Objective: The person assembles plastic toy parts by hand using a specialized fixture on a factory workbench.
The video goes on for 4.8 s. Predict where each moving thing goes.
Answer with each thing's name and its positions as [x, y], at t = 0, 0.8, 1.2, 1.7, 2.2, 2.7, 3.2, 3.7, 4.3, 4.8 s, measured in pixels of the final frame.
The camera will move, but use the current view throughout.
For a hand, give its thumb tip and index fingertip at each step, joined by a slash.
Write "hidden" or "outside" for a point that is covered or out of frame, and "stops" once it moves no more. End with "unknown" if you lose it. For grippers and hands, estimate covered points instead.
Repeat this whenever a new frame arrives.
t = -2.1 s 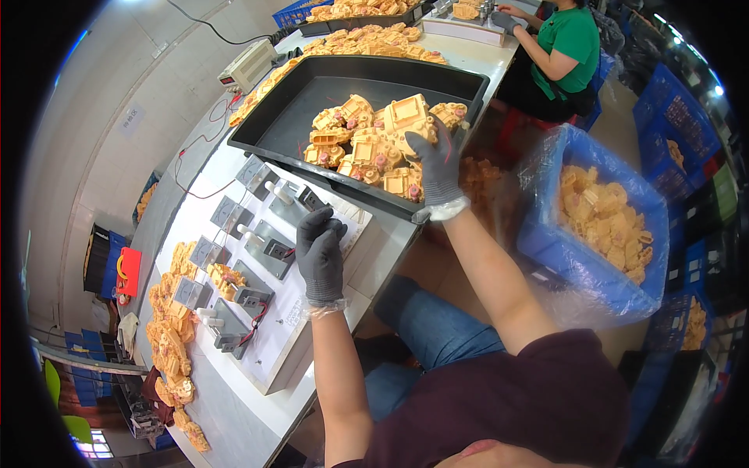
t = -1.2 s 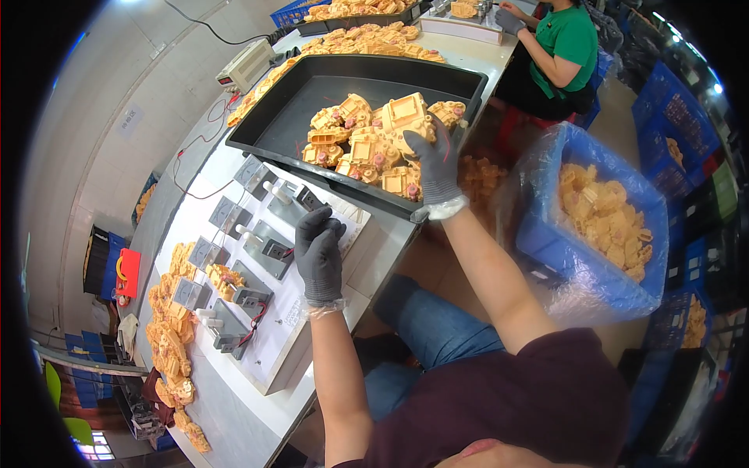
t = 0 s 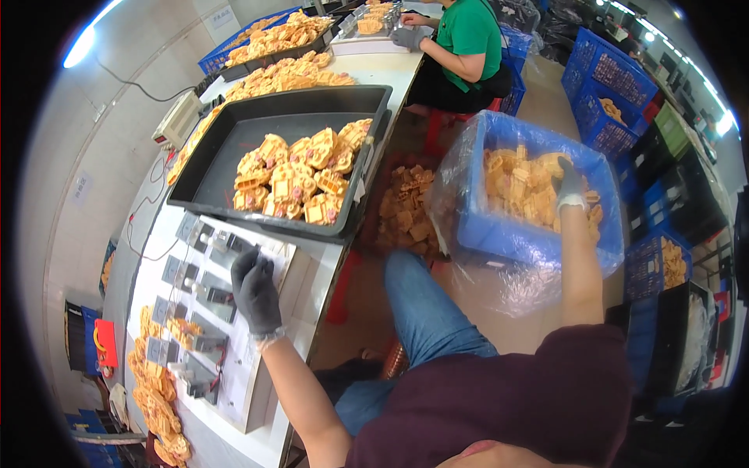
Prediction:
yellow plastic toy gearbox: [557, 167] [543, 120] [549, 133] [550, 137] [553, 142] [555, 142] hidden hidden hidden hidden
left hand: [258, 268]/[250, 252] [232, 305]/[233, 284] [238, 276]/[239, 270] [282, 245]/[287, 233] [233, 294]/[233, 283] [212, 343]/[213, 335] [226, 311]/[232, 300] [282, 280]/[279, 270] [247, 431]/[240, 425] [246, 421]/[242, 416]
right hand: [563, 155]/[567, 159] [547, 105]/[553, 113] [554, 118]/[563, 129] [554, 121]/[560, 135] [557, 126]/[563, 140] [558, 130]/[564, 138] [569, 88]/[569, 87] [461, 66]/[453, 68] [253, 347]/[247, 341] [241, 329]/[238, 323]

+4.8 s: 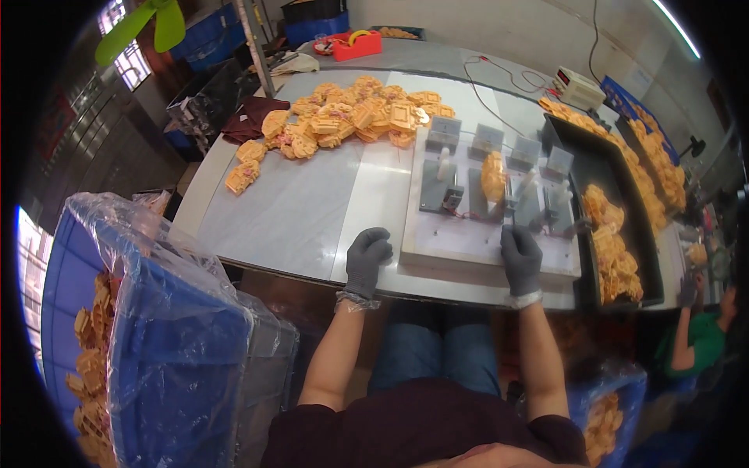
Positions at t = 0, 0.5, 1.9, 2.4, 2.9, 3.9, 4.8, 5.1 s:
yellow plastic toy gearbox: hidden hidden [336, 134] [587, 182] [580, 188] [569, 198] stops
left hand: [385, 242]/[385, 235] [421, 107]/[414, 101] [327, 128]/[325, 122] [598, 178]/[591, 164] [587, 200]/[571, 181] [511, 262]/[521, 255] stops
right hand: [503, 236]/[503, 230] [498, 250]/[499, 243] [566, 237]/[590, 223] [563, 234]/[573, 232] [563, 232]/[571, 233] [558, 238]/[571, 226] stops

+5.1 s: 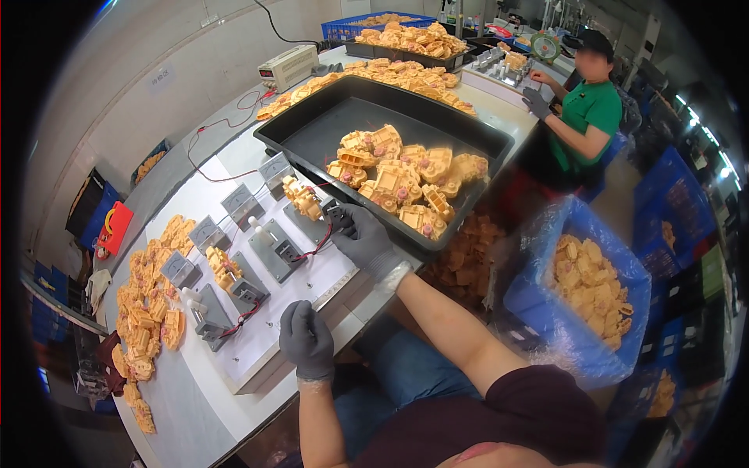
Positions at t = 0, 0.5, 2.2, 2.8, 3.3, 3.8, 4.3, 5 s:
yellow plastic toy gearbox: [143, 415] [143, 415] [143, 415] [127, 395] [142, 406] [140, 413] [140, 420] [140, 420]
left hand: [307, 314]/[305, 304] [307, 313]/[305, 303] [138, 329]/[128, 321] [116, 387]/[116, 388] [116, 398]/[120, 398] [126, 386]/[125, 388] [194, 385]/[181, 377] [281, 343]/[272, 336]
right hand: [333, 236]/[336, 211] [333, 236]/[336, 210] [350, 215]/[350, 192] [352, 220]/[349, 194] [340, 228]/[340, 201] [352, 219]/[350, 195] [353, 236]/[349, 208] [348, 246]/[355, 237]

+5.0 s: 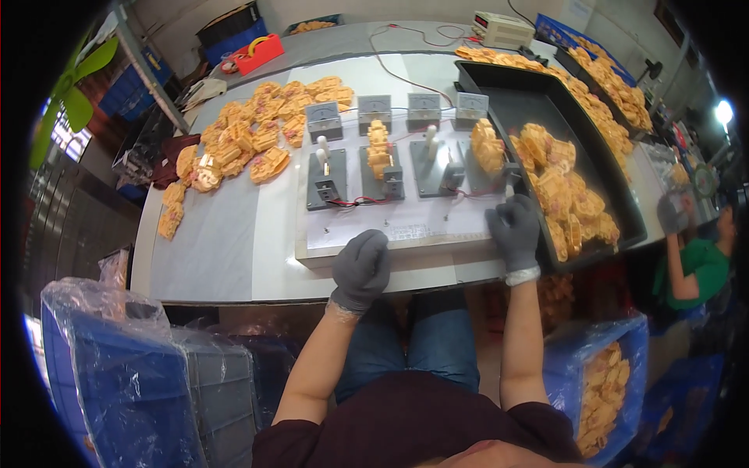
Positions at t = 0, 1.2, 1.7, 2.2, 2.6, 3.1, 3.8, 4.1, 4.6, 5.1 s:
left hand: [380, 246]/[382, 236] [377, 202]/[373, 188] [372, 201]/[371, 188] [372, 203]/[372, 190] [372, 203]/[372, 189] [373, 205]/[372, 190] [371, 205]/[370, 189] [371, 207]/[371, 193] [389, 201]/[370, 169] [389, 200]/[393, 183]
right hand: [491, 213]/[501, 210] [384, 236]/[386, 218] [385, 234]/[385, 221] [385, 234]/[383, 216] [385, 234]/[382, 217] [384, 235]/[382, 216] [384, 233]/[382, 215] [385, 237]/[382, 218] [385, 231]/[385, 213] [388, 166]/[396, 139]

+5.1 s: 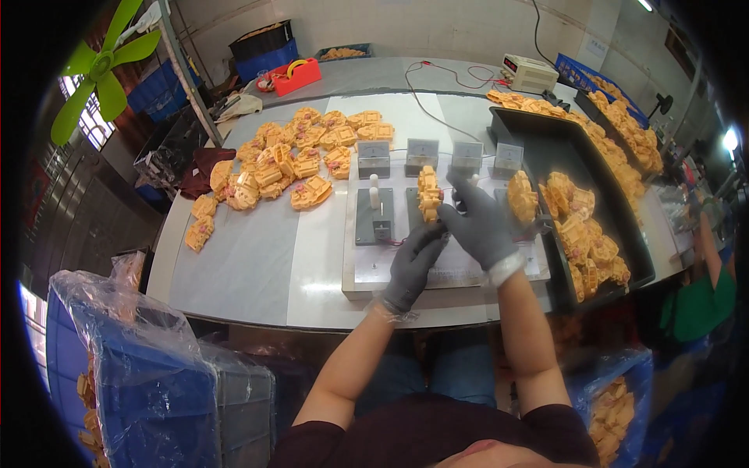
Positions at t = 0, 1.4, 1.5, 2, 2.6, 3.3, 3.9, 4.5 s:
yellow plastic toy gearbox: [311, 193] [328, 215] [337, 216] [323, 212] [431, 174] [426, 193] stops
left hand: [436, 243]/[439, 226] [325, 213]/[300, 205] [338, 213]/[319, 203] [332, 218]/[309, 204] [449, 181]/[428, 153] [416, 250]/[404, 231] [426, 249]/[414, 232] [246, 200]/[230, 194]
right hand: [439, 211]/[447, 186] [450, 252]/[463, 212] [451, 251]/[462, 214] [448, 255]/[445, 219] [445, 262]/[434, 235] [424, 260]/[433, 249] [528, 254]/[532, 253] [530, 255]/[534, 251]

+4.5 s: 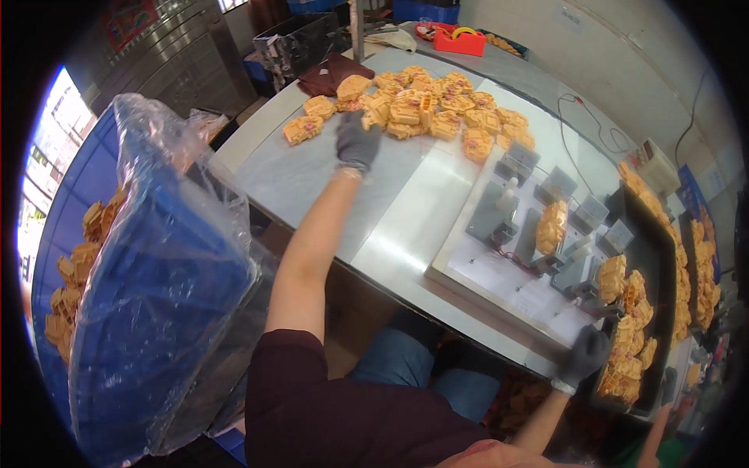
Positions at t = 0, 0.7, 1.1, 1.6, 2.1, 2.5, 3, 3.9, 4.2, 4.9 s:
yellow plastic toy gearbox: [612, 277] [612, 277] [612, 277] [612, 277] [612, 277] [612, 277] [612, 277] [633, 262] [642, 301] [641, 302]
yellow plastic toy gearbox: [302, 129] [360, 169] [365, 180] [395, 163] [402, 164] [401, 160] [575, 324] [608, 355] [629, 330] hidden
left hand: [374, 125]/[360, 111] [359, 178]/[351, 175] [358, 191]/[325, 180] [392, 158]/[362, 152] [393, 160]/[379, 153] [396, 161]/[383, 156] [552, 330]/[558, 297] [584, 365]/[599, 342] [609, 338]/[605, 307] [619, 292]/[616, 268]
right hand: [585, 330]/[589, 329] [581, 335]/[589, 331] [579, 337]/[588, 329] [577, 332]/[588, 324] [578, 334]/[588, 325] [574, 337]/[588, 325] [593, 336]/[599, 327] [621, 280]/[639, 248] [657, 302]/[672, 295] [590, 313]/[602, 309]

